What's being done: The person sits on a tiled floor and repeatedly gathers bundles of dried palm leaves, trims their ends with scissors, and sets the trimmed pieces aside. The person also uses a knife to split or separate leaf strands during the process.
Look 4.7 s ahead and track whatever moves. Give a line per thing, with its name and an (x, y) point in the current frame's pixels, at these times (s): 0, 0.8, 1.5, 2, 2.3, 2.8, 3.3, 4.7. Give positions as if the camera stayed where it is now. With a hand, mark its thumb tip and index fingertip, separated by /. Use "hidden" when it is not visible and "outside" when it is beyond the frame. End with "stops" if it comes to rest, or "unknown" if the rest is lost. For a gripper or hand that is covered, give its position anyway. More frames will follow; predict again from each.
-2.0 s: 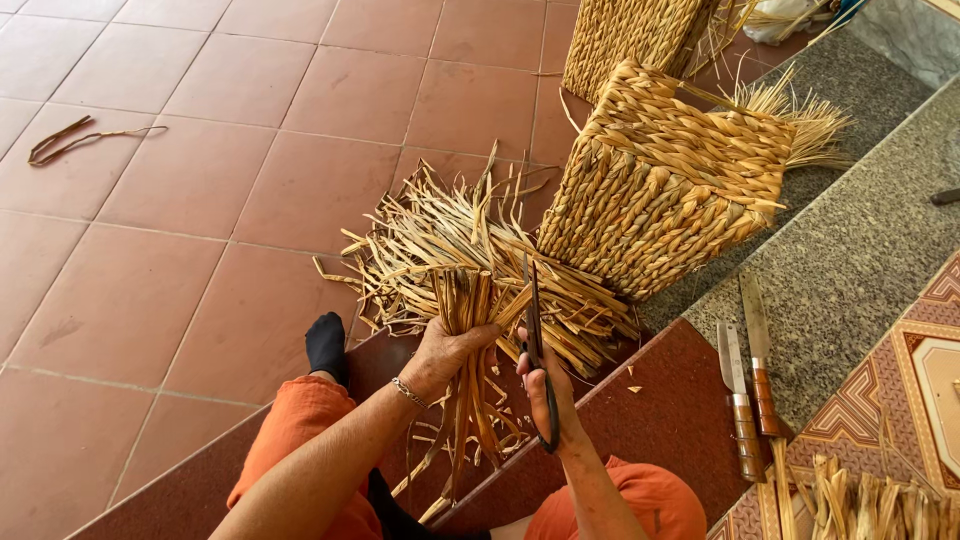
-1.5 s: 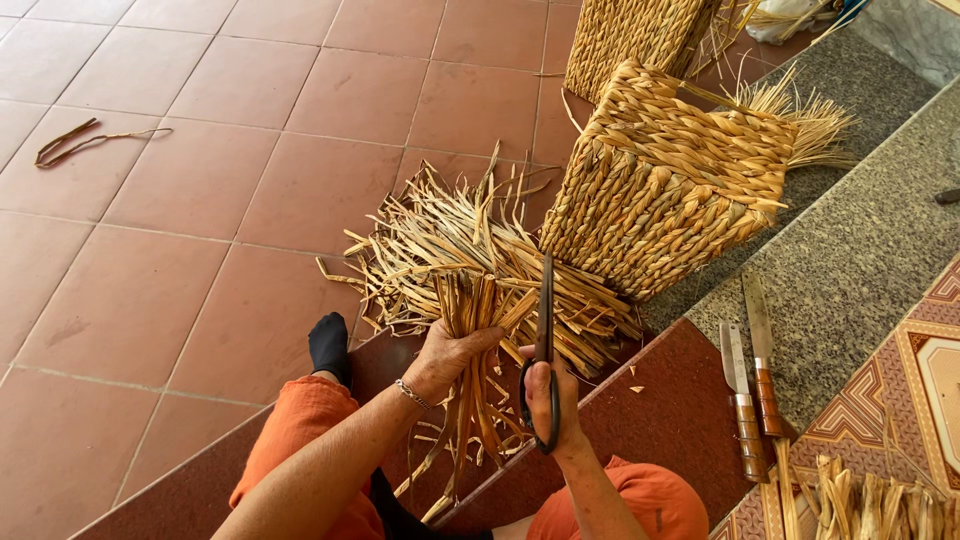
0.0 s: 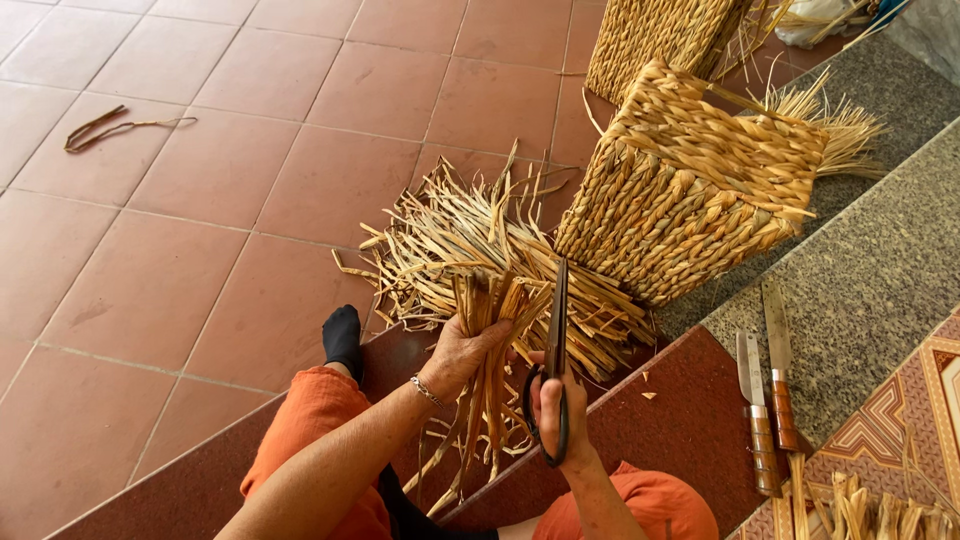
black-handled scissors: (557, 368) (543, 370) (532, 370) (540, 375) (537, 370) (555, 371) (537, 374) (543, 374)
left hand: (506, 323)/(507, 319) (509, 326)/(513, 322) (501, 317)/(510, 329) (498, 333)/(509, 341) (509, 335)/(516, 335) (521, 348)/(523, 329) (524, 349)/(528, 302) (501, 353)/(483, 274)
right hand: (554, 383)/(530, 357) (541, 380)/(533, 341) (538, 390)/(519, 359) (534, 391)/(529, 357) (536, 386)/(524, 366) (548, 391)/(534, 364) (524, 390)/(542, 348) (538, 386)/(530, 359)

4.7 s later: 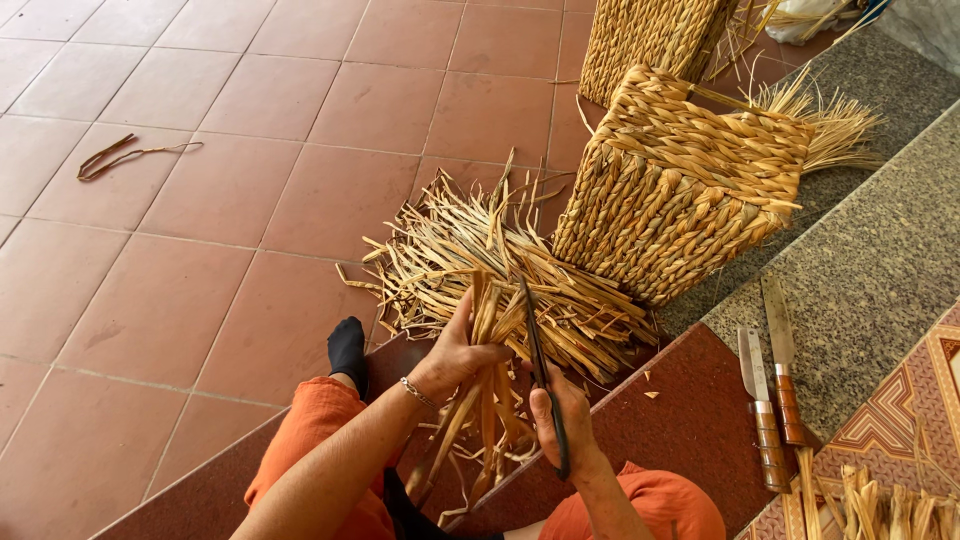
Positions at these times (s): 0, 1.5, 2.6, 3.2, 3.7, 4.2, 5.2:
black-handled scissors: (542, 376) (552, 375) (533, 379) (541, 372) (551, 354) (546, 357) (535, 376)
bundle of dried palm leaves: (480, 368) (478, 367) (479, 372) (489, 375) (488, 368) (480, 357) (471, 350)
left hand: (499, 357)/(479, 281) (508, 331)/(505, 335) (518, 337)/(513, 311) (527, 345)/(527, 316) (517, 354)/(519, 348) (517, 333)/(513, 335) (497, 314)/(497, 313)
right hand: (536, 388)/(528, 362) (545, 391)/(538, 353) (530, 399)/(522, 363) (536, 388)/(537, 361) (548, 369)/(541, 347) (551, 366)/(536, 343) (544, 391)/(519, 355)

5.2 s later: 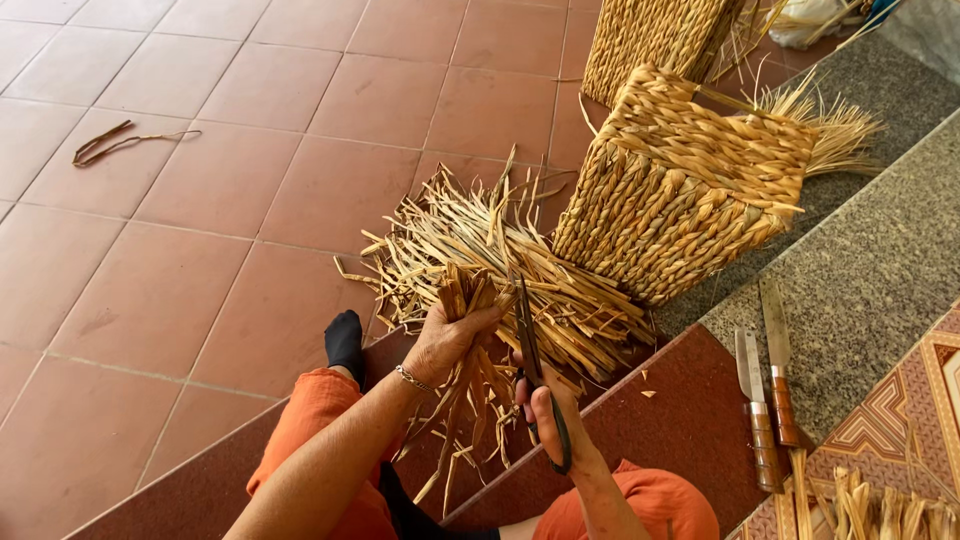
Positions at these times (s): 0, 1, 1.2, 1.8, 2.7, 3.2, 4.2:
black-handled scissors: (534, 372) (523, 381) (524, 382) (529, 378) (591, 352) (677, 383) hidden
bundle of dried palm leaves: (471, 345) (466, 346) (470, 352) (479, 361) (488, 378) (463, 309) (498, 326)
left hand: (499, 309)/(498, 309) (495, 302)/(490, 305) (499, 311)/(495, 313) (510, 328)/(513, 327) (531, 364)/(534, 363) (491, 308)/(485, 273) (521, 284)/(516, 284)
right hand: (543, 387)/(518, 351) (525, 395)/(513, 355) (524, 395)/(511, 367) (530, 393)/(515, 370) (604, 348)/(564, 350) (638, 370)/(671, 374) (454, 356)/(460, 334)

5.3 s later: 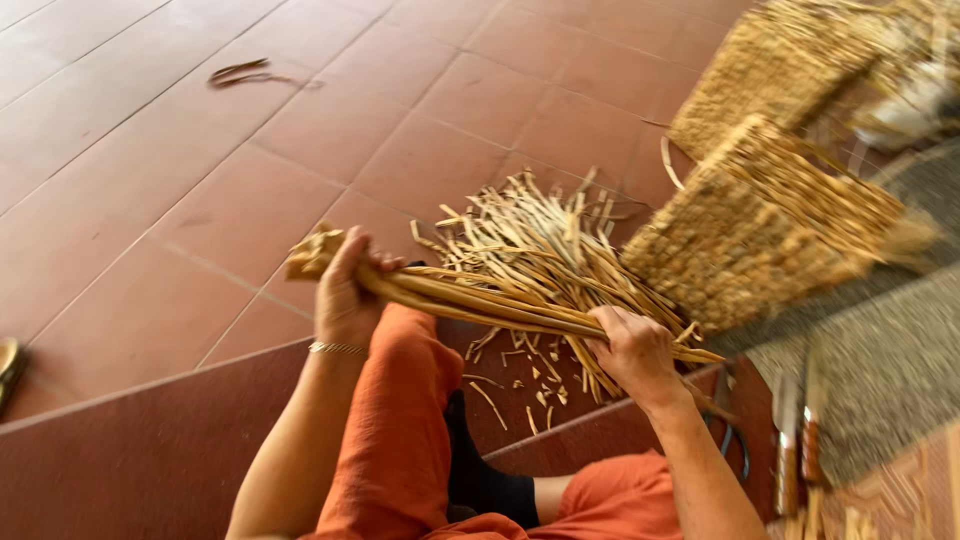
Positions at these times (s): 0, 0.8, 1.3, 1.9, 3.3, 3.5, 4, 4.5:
black-handled scissors: (726, 423) hidden hidden (715, 419) (656, 370) (656, 382) (665, 374) (707, 405)
bundle of dried palm leaves: (480, 300) (661, 433) (687, 406) (538, 308) (514, 319) (516, 319) (522, 328) (525, 326)
left hand: (362, 232)/(367, 237) (659, 445)/(671, 404) (652, 411)/(648, 402) (532, 313)/(534, 335) (523, 330)/(523, 343) (524, 332)/(524, 344) (530, 342)/(522, 356) (535, 343)/(538, 332)
right hand: (577, 329)/(595, 322) (639, 388)/(654, 413) (721, 406)/(728, 429) (698, 437)/(727, 421) (655, 380)/(637, 357) (648, 385)/(632, 374) (668, 382)/(653, 346) (701, 419)/(690, 382)

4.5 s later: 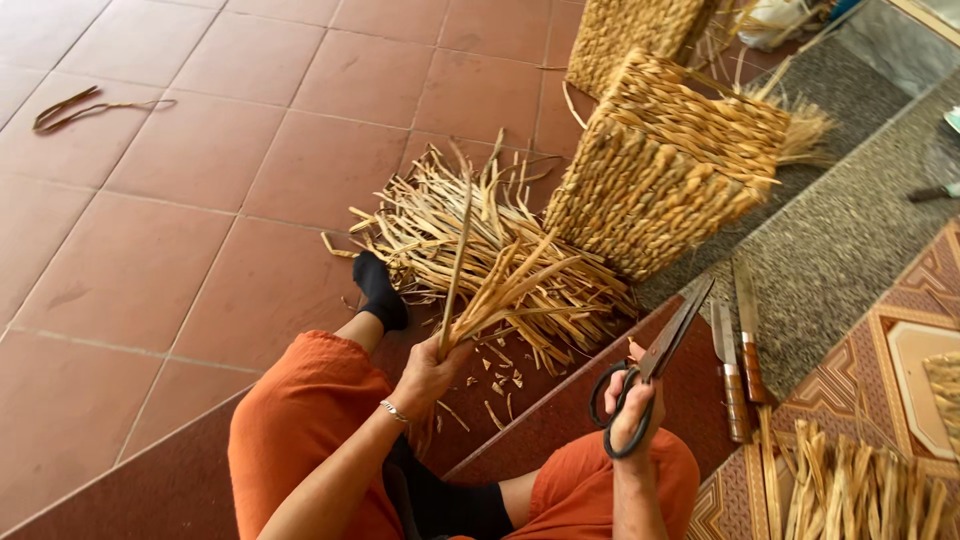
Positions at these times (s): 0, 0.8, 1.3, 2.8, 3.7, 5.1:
black-handled scissors: (645, 372) (551, 391) (629, 389) (512, 391) (534, 383) (669, 387)
bundle of dried palm leaves: (454, 330) (488, 336) (431, 320) (415, 321) (423, 327) (477, 326)
left hand: (469, 345)/(471, 332) (486, 362)/(483, 330) (438, 319)/(451, 333) (407, 320)/(431, 336) (444, 340)/(453, 337) (494, 350)/(490, 342)
right hand: (644, 387)/(627, 346) (534, 405)/(559, 349) (631, 406)/(606, 372) (545, 395)/(493, 386) (555, 396)/(517, 363) (586, 389)/(604, 364)

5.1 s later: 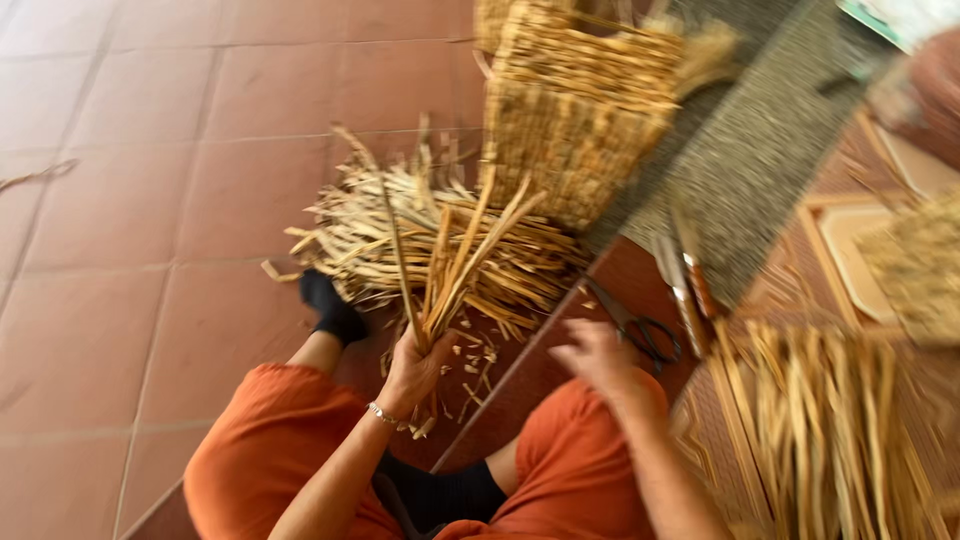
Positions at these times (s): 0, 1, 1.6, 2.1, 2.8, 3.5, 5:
bundle of dried palm leaves: (430, 315) (860, 536) (856, 508) hidden hidden hidden hidden
bundle of dried palm leaves: hidden hidden hidden hidden (444, 245) (454, 281) (437, 324)
left hand: (452, 335)/(447, 327) (548, 420)/(559, 364) (478, 377)/(478, 347) (460, 378)/(455, 369) (429, 276)/(447, 226) (450, 292)/(441, 294) (434, 314)/(422, 291)
right hand: (552, 348)/(565, 319) (893, 513)/(877, 505) (893, 534)/(871, 513) (817, 476)/(793, 462) (553, 278)/(545, 270) (487, 345)/(486, 350) (436, 363)/(429, 358)

